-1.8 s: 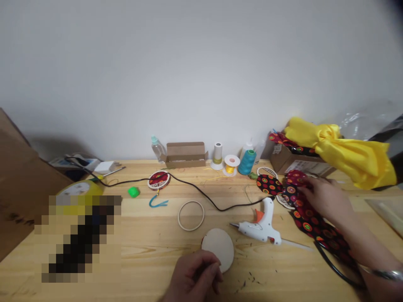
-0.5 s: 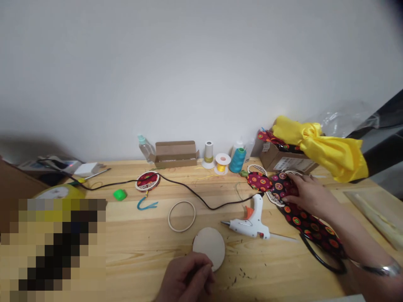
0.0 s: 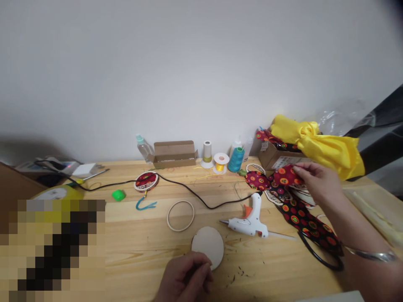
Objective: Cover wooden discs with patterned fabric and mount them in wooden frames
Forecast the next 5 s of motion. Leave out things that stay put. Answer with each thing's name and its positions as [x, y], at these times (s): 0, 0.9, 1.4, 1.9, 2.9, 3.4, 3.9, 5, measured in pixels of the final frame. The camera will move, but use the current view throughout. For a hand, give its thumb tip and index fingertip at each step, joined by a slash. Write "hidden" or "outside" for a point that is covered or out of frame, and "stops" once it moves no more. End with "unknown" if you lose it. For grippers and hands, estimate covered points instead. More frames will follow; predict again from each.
black patterned fabric circle: hidden hidden hidden hidden [292, 181] [289, 177] [285, 181] [225, 256]
rounded wooden lattice frame: hidden hidden hidden hidden [294, 168] [291, 165] [289, 172] [236, 219]
red patterned fabric piece: [287, 177] hidden hidden hidden [277, 172] [269, 196] stops
left hand: [207, 262]/[210, 276] [208, 264]/[211, 279] [209, 264]/[211, 278] [208, 264]/[212, 279] [207, 259]/[212, 273] [207, 259]/[212, 273] [208, 260]/[212, 274] [210, 262]/[218, 239]
right hand: [292, 165]/[289, 165] [299, 196]/[300, 201] [313, 195]/[308, 195] [297, 197]/[293, 197] [302, 179]/[297, 177] [303, 176]/[298, 172] [291, 180]/[293, 176] [238, 227]/[239, 249]

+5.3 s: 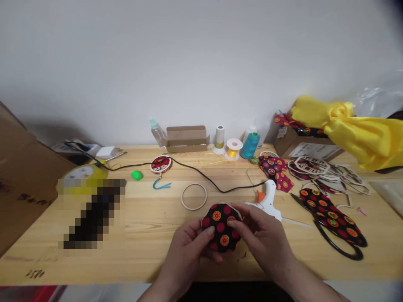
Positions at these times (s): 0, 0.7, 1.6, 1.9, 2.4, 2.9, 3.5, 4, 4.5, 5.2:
black patterned fabric circle: [222, 227] [219, 224] [216, 227] [231, 233] [234, 262] [236, 233] [225, 263] [309, 175] stops
rounded wooden lattice frame: [223, 220] hidden [216, 210] [215, 222] [222, 220] [224, 235] [216, 250] [305, 159] [307, 165] [307, 166]
left hand: [218, 227]/[222, 225] [209, 218]/[215, 221] [204, 220]/[209, 219] [203, 219]/[209, 223] [210, 220]/[216, 221] [219, 235]/[225, 235] [216, 248]/[218, 249] [204, 227]/[201, 216] [214, 245]/[208, 209] [213, 245]/[203, 207]
right hand: [233, 217]/[229, 210] [231, 219]/[231, 205] [232, 244]/[224, 246] [252, 220]/[246, 221] [243, 229]/[241, 238] [244, 217]/[237, 217] [232, 236]/[225, 244] [320, 164]/[323, 164] [317, 168]/[318, 169] [238, 240]/[235, 226]

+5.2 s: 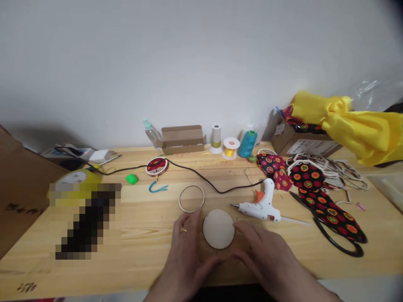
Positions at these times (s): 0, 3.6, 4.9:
black patterned fabric circle: [307, 177] [293, 161] [296, 160]
left hand: [212, 249]/[201, 210] [190, 226]/[197, 221] [192, 228]/[196, 221]
right hand: [236, 243]/[233, 229] [293, 171]/[293, 165] [307, 163]/[313, 172]

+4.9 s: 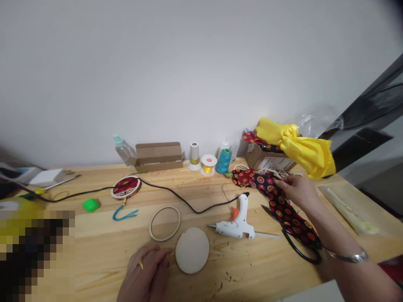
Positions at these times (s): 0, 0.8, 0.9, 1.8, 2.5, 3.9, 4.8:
octagonal wooden lattice frame with patterned fabric: hidden hidden hidden hidden [273, 184] [197, 265] [168, 280]
fan-shaped wooden lattice frame: hidden hidden hidden hidden [271, 189] [201, 274] [281, 206]
right hand: [274, 179]/[279, 187] [278, 177]/[284, 188] [274, 174]/[277, 185] [274, 191]/[266, 187] [282, 185]/[277, 188] [212, 244]/[203, 236] [287, 196]/[286, 190]

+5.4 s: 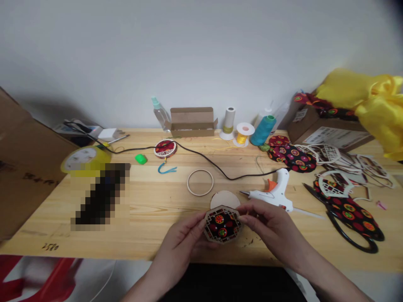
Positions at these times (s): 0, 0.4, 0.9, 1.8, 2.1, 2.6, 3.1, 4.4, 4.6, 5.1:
octagonal wooden lattice frame with patterned fabric: [222, 225] [229, 224] [254, 214] [271, 207] [262, 211] [235, 244] [235, 238] [226, 216] stops
plain wooden disc: [225, 202] [225, 202] [225, 202] [228, 210] [225, 216] [225, 212] [225, 212] hidden hidden hidden
left hand: [209, 220]/[217, 210] [212, 228]/[218, 221] [222, 225]/[211, 187] [243, 228]/[227, 172] [233, 220]/[223, 185] [221, 231]/[222, 223] [218, 229]/[219, 234] [213, 208]/[211, 216] stops
right hand: [240, 214]/[234, 215] [244, 213]/[242, 221] [270, 207]/[268, 210] [289, 202]/[285, 203] [277, 201]/[274, 206] [245, 219]/[245, 230] [249, 216]/[242, 215] [242, 211]/[240, 216] stops

